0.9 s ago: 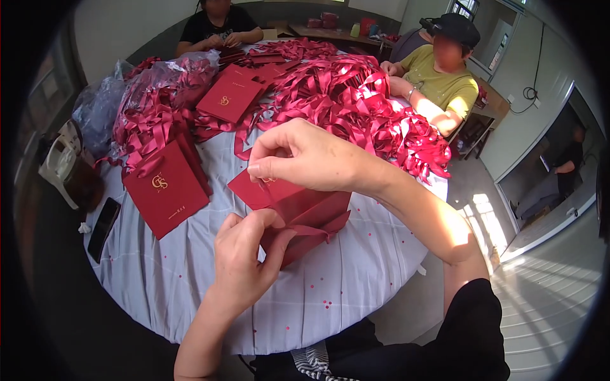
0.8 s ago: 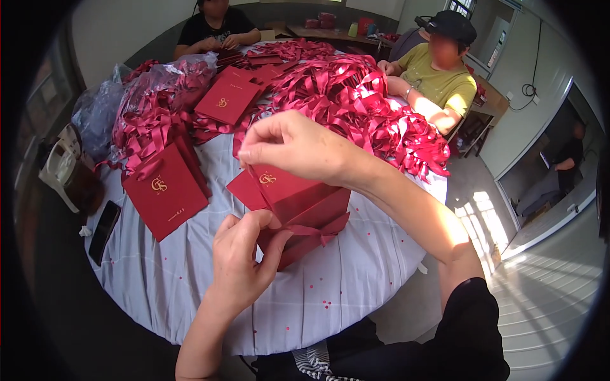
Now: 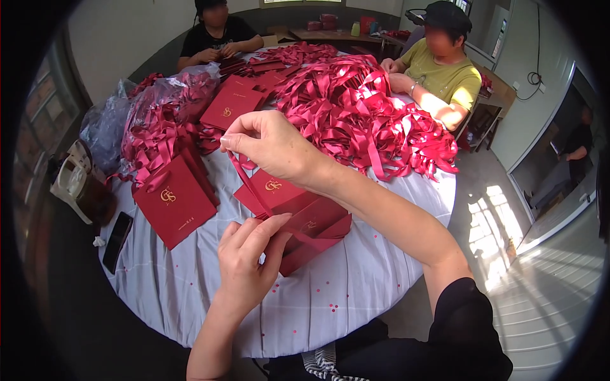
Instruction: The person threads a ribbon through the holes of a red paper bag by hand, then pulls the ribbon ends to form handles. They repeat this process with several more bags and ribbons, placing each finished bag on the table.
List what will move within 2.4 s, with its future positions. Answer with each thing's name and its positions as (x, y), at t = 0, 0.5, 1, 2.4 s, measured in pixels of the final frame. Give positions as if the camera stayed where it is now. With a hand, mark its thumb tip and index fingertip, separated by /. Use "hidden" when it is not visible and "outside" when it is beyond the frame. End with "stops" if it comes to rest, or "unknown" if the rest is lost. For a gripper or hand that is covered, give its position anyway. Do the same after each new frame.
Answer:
red paper bag with gold logo: (312, 229) (272, 236) (274, 221) (282, 219)
red satin ribbon: (297, 235) (259, 216) (278, 198) (306, 241)
left hand: (282, 236)/(285, 218) (245, 214)/(240, 205) (240, 214)/(238, 204) (275, 188)/(275, 176)
right hand: (224, 142)/(227, 152) (260, 227)/(273, 204) (347, 154)/(328, 154) (296, 190)/(303, 202)

